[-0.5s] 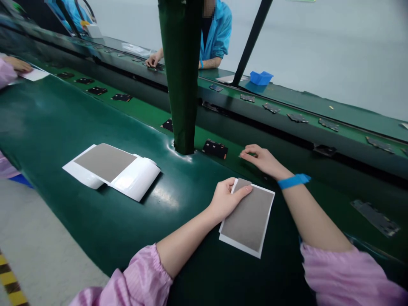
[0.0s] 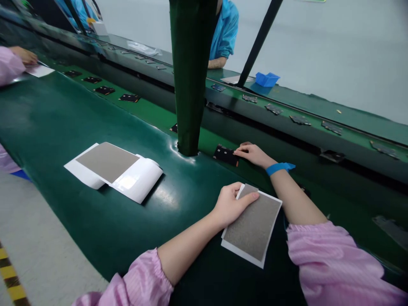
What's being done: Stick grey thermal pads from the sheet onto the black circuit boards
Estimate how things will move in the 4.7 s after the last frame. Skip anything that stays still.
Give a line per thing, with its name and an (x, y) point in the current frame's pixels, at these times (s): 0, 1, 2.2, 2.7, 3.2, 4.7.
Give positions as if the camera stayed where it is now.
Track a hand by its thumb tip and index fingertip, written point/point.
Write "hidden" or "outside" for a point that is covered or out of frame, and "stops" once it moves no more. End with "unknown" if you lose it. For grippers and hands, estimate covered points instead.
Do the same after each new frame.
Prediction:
black circuit board: (227, 156) (227, 156) hidden hidden outside outside
black circuit board: (129, 98) (129, 98) (129, 98) (129, 98) (129, 98) (268, 165)
left hand: (259, 194)/(252, 198) (259, 191)/(251, 194) (260, 187)/(250, 191) (260, 189)/(248, 192) (265, 196)/(246, 196) (270, 200)/(253, 199)
right hand: (232, 153)/(235, 156) (256, 184)/(259, 190) (217, 144)/(219, 147) (316, 183)/(323, 193) (382, 221)/(407, 226) (260, 161)/(264, 158)

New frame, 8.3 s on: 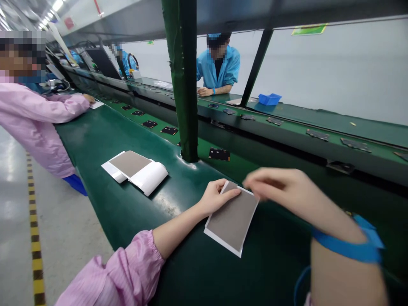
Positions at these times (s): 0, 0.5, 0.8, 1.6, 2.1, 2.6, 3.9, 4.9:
grey thermal pad sheet on white backing: (232, 218) (229, 210) (229, 207) (231, 203) (231, 205) stops
left hand: (243, 191)/(234, 194) (237, 184)/(230, 189) (234, 180)/(231, 184) (233, 178)/(236, 182) stops

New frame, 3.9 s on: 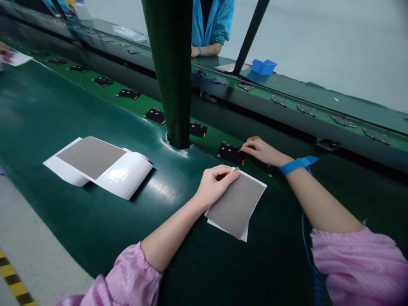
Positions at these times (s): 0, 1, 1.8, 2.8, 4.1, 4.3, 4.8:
black circuit board: (228, 148) (228, 148) hidden (342, 199) outside outside hidden
black circuit board: (231, 154) (231, 154) (231, 154) (231, 154) (377, 189) hidden hidden
black circuit board: (197, 130) (197, 130) (197, 130) (197, 130) (197, 130) (197, 130) (240, 155)
left hand: (239, 172)/(241, 177) (240, 173)/(242, 176) (239, 172)/(241, 175) (241, 173)/(240, 178) (243, 175)/(240, 179) (244, 175)/(240, 179) (236, 169)/(230, 165)
right hand: (239, 149)/(241, 154) (236, 167)/(240, 171) (226, 139)/(230, 144) (331, 196)/(346, 199) (341, 182)/(346, 178) (299, 183)/(304, 182) unknown

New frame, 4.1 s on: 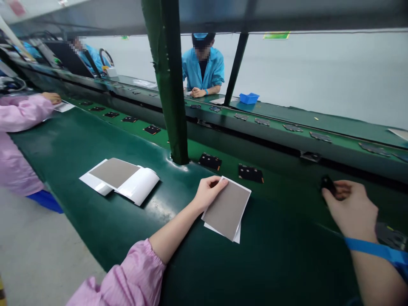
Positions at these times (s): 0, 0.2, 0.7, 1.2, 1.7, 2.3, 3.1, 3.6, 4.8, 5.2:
grey thermal pad sheet on white backing: (227, 209) (226, 208) (225, 201) (222, 200) (221, 199) (221, 201) (223, 203) stops
black circuit board: (328, 184) hidden hidden hidden (350, 219) (350, 219) (350, 219) (350, 219) (350, 219) hidden
black circuit board: (251, 173) (251, 173) (263, 181) (275, 189) (375, 220) stops
left hand: (228, 179)/(228, 185) (227, 179)/(227, 185) (222, 175)/(219, 174) (222, 178)/(220, 172) (223, 177)/(221, 176) (224, 177)/(220, 181) (226, 179)/(221, 181) stops
right hand: (313, 184)/(320, 182) (281, 189)/(289, 189) unknown

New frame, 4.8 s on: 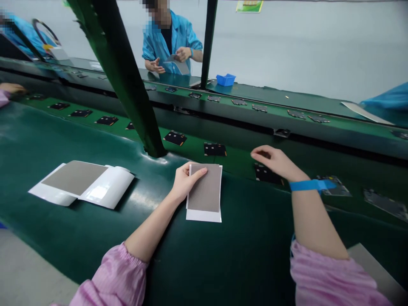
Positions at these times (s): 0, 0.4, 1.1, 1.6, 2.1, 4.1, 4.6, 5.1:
black circuit board: (268, 174) (268, 174) (268, 174) (268, 174) (268, 174) hidden hidden (401, 206)
black circuit board: (215, 150) (215, 150) (215, 150) (215, 150) (215, 150) (215, 150) (215, 150) (327, 168)
right hand: (249, 156)/(251, 158) (214, 165)/(218, 168) (234, 149)/(237, 152) (238, 146)/(241, 148) (213, 163)/(218, 167) unknown

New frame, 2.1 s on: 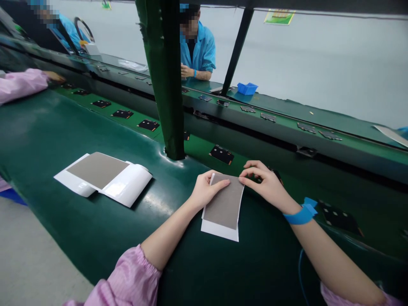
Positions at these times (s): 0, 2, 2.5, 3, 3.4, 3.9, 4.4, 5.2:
black circuit board: (340, 218) hidden hidden outside outside outside hidden hidden
black circuit board: (270, 176) (270, 176) (270, 176) (393, 208) (391, 220) stops
black circuit board: (221, 155) (221, 155) (221, 155) (221, 155) (310, 185) (329, 199) (359, 221) (359, 221)

